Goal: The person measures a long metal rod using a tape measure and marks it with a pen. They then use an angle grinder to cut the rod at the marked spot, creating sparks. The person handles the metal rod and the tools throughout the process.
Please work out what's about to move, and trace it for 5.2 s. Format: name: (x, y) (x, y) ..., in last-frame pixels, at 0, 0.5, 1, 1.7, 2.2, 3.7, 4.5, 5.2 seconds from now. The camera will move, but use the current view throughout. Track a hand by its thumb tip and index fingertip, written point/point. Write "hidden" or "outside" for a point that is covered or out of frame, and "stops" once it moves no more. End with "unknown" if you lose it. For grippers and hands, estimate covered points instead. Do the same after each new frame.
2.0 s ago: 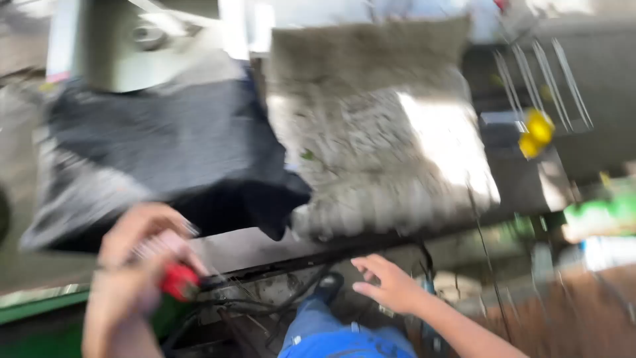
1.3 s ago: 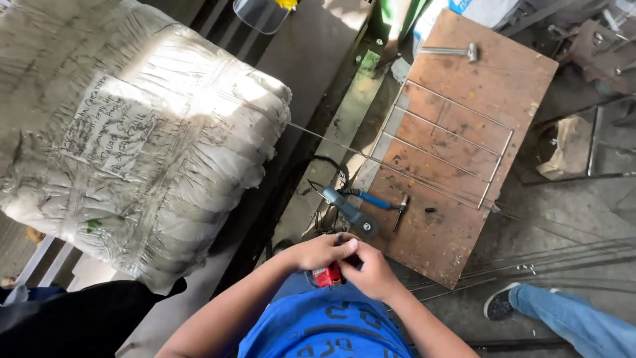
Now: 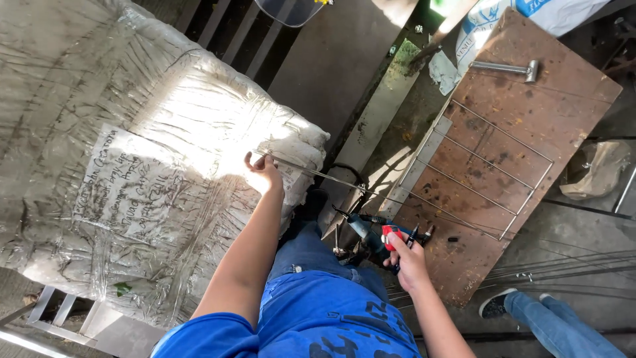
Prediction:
red tape measure: (392, 237) (412, 259) (430, 259) (483, 284) (500, 283) (455, 263) (458, 263) (445, 257)
black marker pen: (406, 248) (424, 275) (445, 273) (494, 296) (508, 296) (472, 262) (478, 263) (465, 253)
bundle of thin metal rods: (378, 195) (376, 188) (396, 181) (430, 231) (438, 232) (436, 243) (438, 245) (427, 243)
left hand: (269, 158)/(251, 155) (271, 141)/(250, 129) (301, 125)/(282, 116) (375, 239)/(360, 232) (405, 249)/(380, 239) (420, 285)/(383, 275) (428, 288)/(389, 279) (408, 280)/(369, 269)
right hand: (389, 235)/(390, 234) (416, 257)/(408, 262) (438, 260)/(425, 261) (497, 288)/(472, 281) (518, 284)/(494, 276) (466, 265)/(448, 248) (469, 265)/(450, 247) (454, 259)/(438, 242)

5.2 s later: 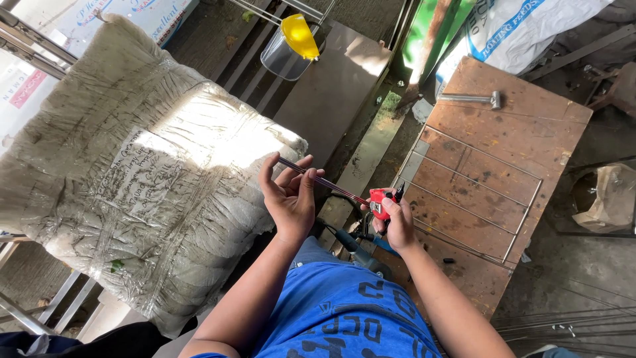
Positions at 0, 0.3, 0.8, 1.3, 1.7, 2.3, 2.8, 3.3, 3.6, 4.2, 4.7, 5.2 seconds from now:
red tape measure: (381, 203) (375, 201) (381, 200) (368, 197) (352, 196) (416, 245) (428, 274) (461, 326) (427, 280) (360, 206) (356, 209) (357, 212)
black marker pen: (397, 198) (391, 196) (397, 203) (385, 196) (360, 188) (419, 233) (427, 269) (463, 318) (428, 272) (360, 201) stops
bundle of thin metal rods: (376, 207) (371, 201) (369, 202) (381, 208) (377, 213) (375, 212) (364, 211) (384, 223) (363, 208) (344, 198) (326, 189) (328, 191)
left hand: (311, 173)/(274, 155) (311, 173)/(309, 160) (328, 181)/(335, 176) (330, 187)/(337, 183) (334, 192)/(339, 182) (324, 186)/(327, 178) (303, 186)/(306, 180) (286, 184)/(286, 184) (292, 173)/(294, 174) (292, 178)/(294, 175) stops
right hand: (385, 200)/(376, 193) (380, 198)/(371, 192) (387, 201)/(381, 186) (365, 211)/(360, 174) (342, 202)/(340, 169) (404, 239)/(401, 237) (419, 269)/(426, 279) (454, 312)/(453, 314) (420, 273)/(421, 272) (353, 199)/(361, 202) (350, 201)/(355, 204) (350, 203)/(356, 206)

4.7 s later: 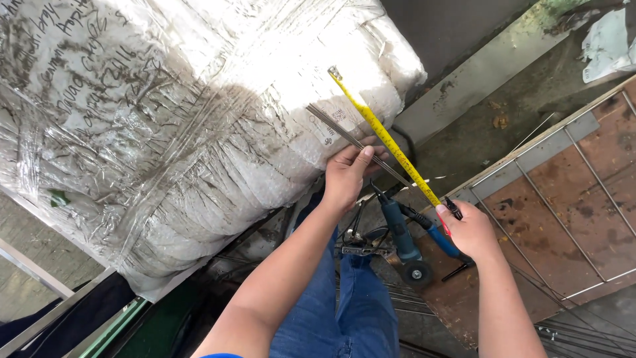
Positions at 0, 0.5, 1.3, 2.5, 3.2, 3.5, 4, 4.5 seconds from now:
left hand: (369, 148)/(374, 138) (364, 149)/(371, 143) (373, 157)/(371, 156) (374, 156)/(372, 155) (375, 152)/(373, 150) (378, 152)/(377, 141) (376, 154)/(377, 144) (346, 152)/(344, 140)

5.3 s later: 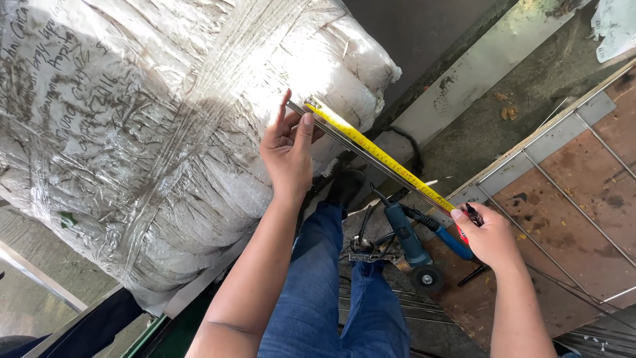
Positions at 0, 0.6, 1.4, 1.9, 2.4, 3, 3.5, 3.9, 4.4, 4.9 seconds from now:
red tape measure: (464, 227) (468, 227) (466, 231) (471, 231) (472, 224) (471, 223) (469, 221) (470, 218) (501, 232) (513, 241)
black marker pen: (473, 215) (479, 213) (476, 219) (481, 219) (482, 222) (478, 223) (471, 221) (472, 220) (489, 233) (500, 237)
bundle of thin metal rods: (432, 201) (437, 198) (439, 202) (439, 199) (440, 196) (439, 193) (439, 193) (441, 190) (444, 189) (448, 196)
left hand: (307, 118)/(283, 90) (321, 120)/(296, 90) (320, 113)/(281, 91) (321, 115)/(279, 88) (298, 120)/(291, 88) (298, 105)/(295, 84) (293, 103)/(288, 81) (302, 102)/(296, 80) (310, 96)/(288, 83) (323, 98)/(289, 88)
right hand: (455, 213)/(459, 212) (461, 208)/(463, 208) (459, 212)/(469, 210) (461, 213)/(476, 210) (467, 215)/(476, 213) (463, 215)/(470, 213) (458, 216)/(463, 212) (459, 215)/(463, 213) (480, 228)/(484, 231) (488, 233)/(497, 234)

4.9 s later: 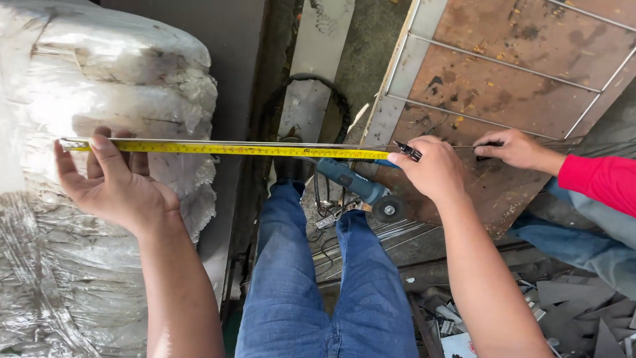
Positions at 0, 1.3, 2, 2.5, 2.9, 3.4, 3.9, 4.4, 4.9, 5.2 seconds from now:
red tape measure: (399, 159) (404, 166) (401, 167) (399, 168) (407, 175) (412, 172) (404, 169) stops
black marker pen: (407, 150) (410, 159) (408, 158) (407, 160) (411, 159) (491, 162) (443, 172) (420, 173) (415, 172) (415, 171)
bundle of thin metal rods: (323, 145) (333, 153) (327, 157) (333, 160) (327, 161) (330, 159) stops
left hand: (97, 137)/(57, 146) (329, 149)/(329, 145) (334, 155)/(333, 145) (374, 160)/(367, 152) (382, 159)/(375, 151) (381, 159)/(371, 150) stops
right hand: (391, 154)/(407, 147) (402, 163)/(410, 160) (398, 164)/(407, 161) (397, 166)/(406, 162) (398, 167)/(407, 161) (494, 169)/(486, 151) (418, 168)/(415, 152) (402, 172)/(399, 165) (398, 171)/(396, 163) (398, 169)/(395, 161)

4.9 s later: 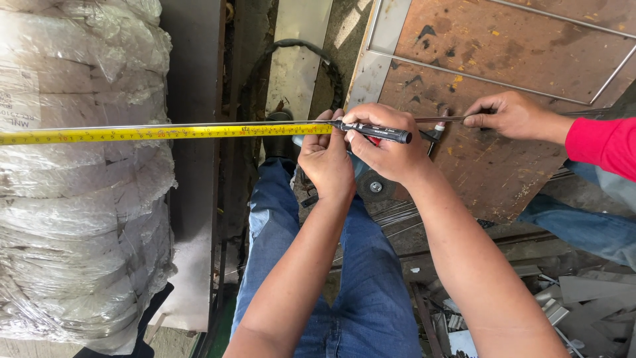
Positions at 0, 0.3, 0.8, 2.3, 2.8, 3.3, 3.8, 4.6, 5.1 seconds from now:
red tape measure: (372, 139) (372, 139) (372, 134) (382, 131) (434, 180) (459, 193) (445, 165) stops
black marker pen: (372, 130) (371, 130) (391, 133) (403, 126) (467, 188) (463, 199) (460, 184) (457, 153) (480, 143)
bundle of thin metal rods: (288, 121) (288, 121) (291, 122) (301, 135) (257, 135) (260, 135) (362, 128) (397, 119) (396, 118)
left hand: (339, 120)/(330, 112) (340, 119)/(331, 112) (342, 120)/(331, 112) (314, 134)/(320, 124) (312, 131)/(323, 132) (308, 130)/(312, 128) (306, 130)/(311, 124) (310, 120)/(315, 116) (307, 120)/(315, 116)
right hand: (352, 129)/(348, 119) (352, 127)/(346, 117) (371, 139)/(366, 118) (378, 142)/(376, 111) (421, 187)/(426, 164) (456, 194)/(469, 183) (464, 185)/(474, 174) (467, 162)/(459, 144) (488, 151)/(481, 134)

